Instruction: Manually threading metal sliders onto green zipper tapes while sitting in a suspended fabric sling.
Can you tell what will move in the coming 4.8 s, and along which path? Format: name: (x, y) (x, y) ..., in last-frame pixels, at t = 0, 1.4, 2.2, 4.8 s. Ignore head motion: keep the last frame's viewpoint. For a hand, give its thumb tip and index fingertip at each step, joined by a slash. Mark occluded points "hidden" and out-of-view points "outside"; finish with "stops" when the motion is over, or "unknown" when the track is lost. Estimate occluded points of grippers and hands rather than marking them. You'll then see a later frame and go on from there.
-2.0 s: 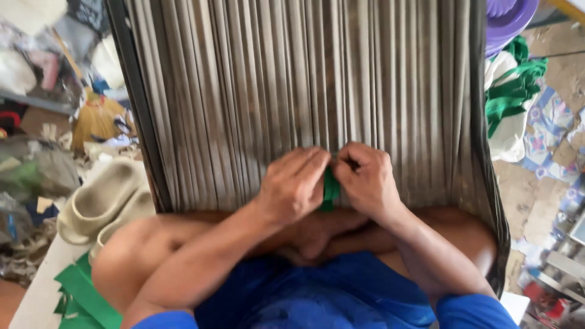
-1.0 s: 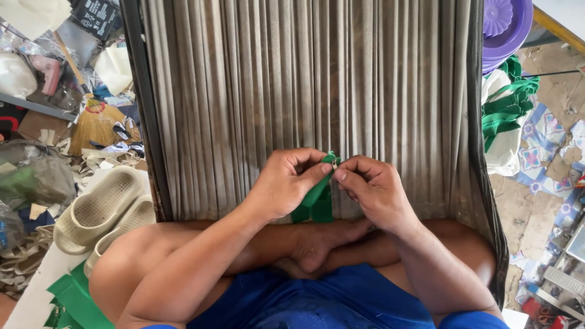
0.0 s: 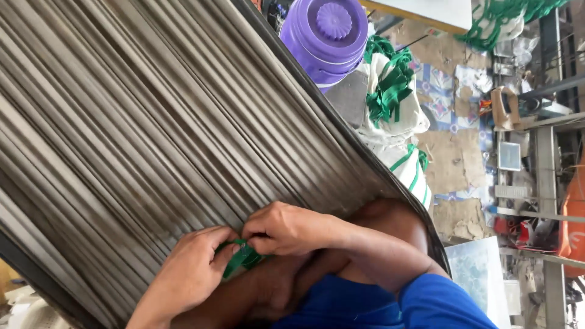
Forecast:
green zipper tape panel: (240, 260) (225, 233) (245, 237) (96, 293)
small metal zipper slider: (243, 244) (239, 228) (242, 227) hidden
left hand: (241, 245)/(237, 250) (244, 248)/(234, 233) (237, 231)/(239, 236) outside
right hand: (253, 243)/(250, 246) (253, 226)/(255, 227) (254, 216)/(269, 226) unknown

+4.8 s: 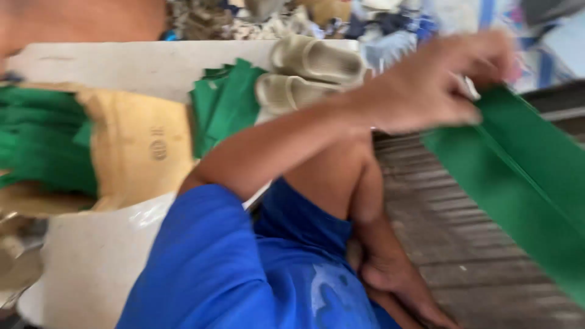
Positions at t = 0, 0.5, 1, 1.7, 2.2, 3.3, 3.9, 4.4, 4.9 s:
green zipper tape panel: (516, 178) (173, 146) (224, 119) stops
green zipper tape panel: hidden hidden hidden hidden outside (438, 279) (430, 280) (459, 282) (448, 270)
left hand: (466, 115)/(492, 78) (144, 101)/(170, 112) (208, 76)/(230, 64) (64, 147)/(22, 170) outside (402, 274)/(414, 266) (302, 109)/(308, 105) (270, 142)/(275, 140) (260, 139)/(262, 140)

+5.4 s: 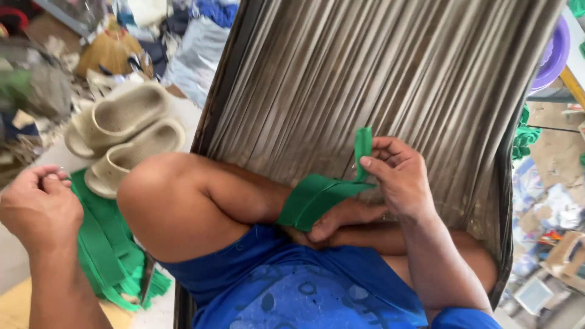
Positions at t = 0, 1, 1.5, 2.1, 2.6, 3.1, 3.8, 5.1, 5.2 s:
green zipper tape panel: (331, 189) (328, 184) (332, 176) (337, 172) (337, 184) (334, 188) (336, 180) (334, 176) (333, 176)
small metal zipper slider: (65, 175) (269, 157) (384, 146) hidden hidden hidden (359, 142) (382, 138) (379, 139)
left hand: (46, 177)/(60, 168) (350, 150)/(351, 144) (350, 140)/(355, 132) (350, 133)/(351, 121) (352, 150)/(358, 146) (345, 154)/(341, 155) (357, 142)/(359, 143) (361, 148)/(361, 142) (360, 147)/(360, 142)
right hand: (361, 158)/(364, 146) (356, 149)/(359, 139) (386, 138)/(383, 136) (406, 129)/(403, 127) (356, 151)/(358, 154) (358, 157)/(361, 164) (365, 142)/(363, 146) (385, 139)/(380, 131) (383, 139)/(380, 133)

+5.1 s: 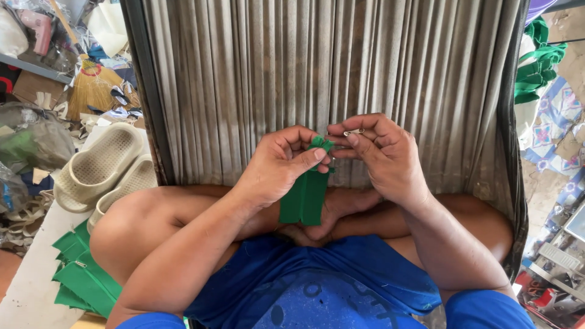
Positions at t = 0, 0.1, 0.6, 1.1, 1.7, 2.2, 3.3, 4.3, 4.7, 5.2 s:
small metal zipper slider: (350, 133) (346, 136) (348, 139) (343, 145) (344, 147) (337, 140) (336, 142) (322, 154) (324, 155) (329, 154)
left hand: (327, 152)/(327, 144) (327, 150)/(327, 143) (335, 154)/(334, 150) (333, 157)/(331, 156) (332, 158)/(332, 156) (330, 149)/(334, 140) (326, 149)/(332, 148) (313, 153)/(316, 164) (315, 152)/(317, 163) (322, 153)/(323, 160)
right hand: (352, 135)/(346, 126) (350, 135)/(346, 128) (349, 141)/(353, 134) (342, 148)/(351, 132) (339, 153)/(346, 130) (335, 144)/(341, 139) (336, 145)/(342, 138) (325, 154)/(326, 152) (327, 154)/(326, 152) (331, 156)/(331, 152)

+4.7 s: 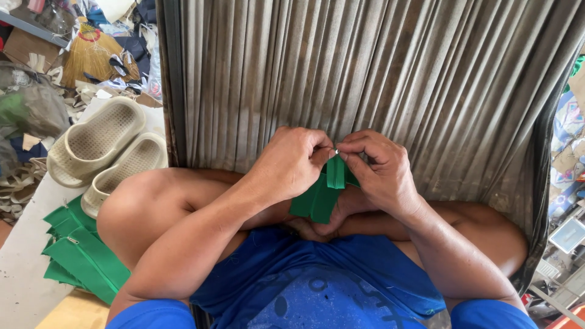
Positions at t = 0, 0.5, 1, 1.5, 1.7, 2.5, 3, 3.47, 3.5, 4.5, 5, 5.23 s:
small metal zipper slider: (337, 152) (343, 151) (345, 145) (345, 147) (346, 152) (348, 156) (346, 154) (344, 156) (343, 156) (345, 163) (345, 157) (351, 147)
left hand: (328, 148)/(329, 159) (336, 150)/(336, 157) (335, 151)/(343, 156) (337, 152)/(340, 159) (339, 166)/(341, 161) (341, 160)/(338, 165) (337, 160)/(336, 165) (334, 159)/(336, 167) (334, 158)/(336, 167) (338, 160)/(342, 168) (338, 162)/(343, 166) (340, 152)/(348, 154)
right hand: (340, 151)/(340, 149) (345, 153)/(345, 149) (350, 147)/(349, 143) (349, 152)/(345, 142) (353, 153)/(348, 148) (352, 157)/(353, 151) (349, 157)/(351, 150) (345, 158)/(348, 155) (346, 158)/(348, 154) (351, 166)/(351, 165) (351, 161)/(352, 156) (356, 154)/(361, 137)

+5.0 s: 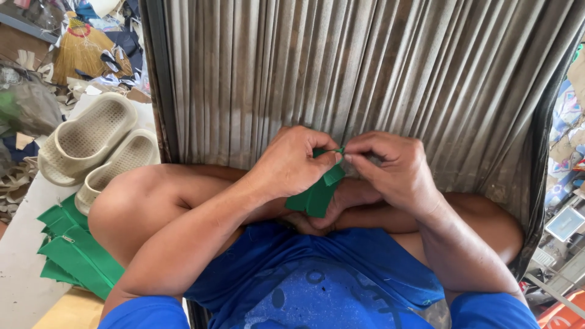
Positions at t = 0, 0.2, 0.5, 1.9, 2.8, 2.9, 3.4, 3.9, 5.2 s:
small metal zipper slider: (342, 151) (347, 141) (349, 137) (344, 147) (346, 153) (345, 152) (345, 160) (343, 155) (345, 144)
left hand: (334, 156)/(339, 160) (336, 146)/(344, 148) (339, 141)/(347, 140) (342, 144)/(346, 138) (343, 149)/(349, 148) (342, 148)/(348, 148) (344, 154)/(349, 156) (344, 148)/(349, 152) (340, 145)/(349, 136)
right hand: (348, 155)/(348, 150) (352, 148)/(358, 130) (353, 137)/(358, 132) (346, 147)/(345, 141) (349, 152)/(351, 158) (351, 153)/(353, 159) (349, 158)/(349, 161) (350, 151)/(352, 152) (353, 140)/(352, 138)

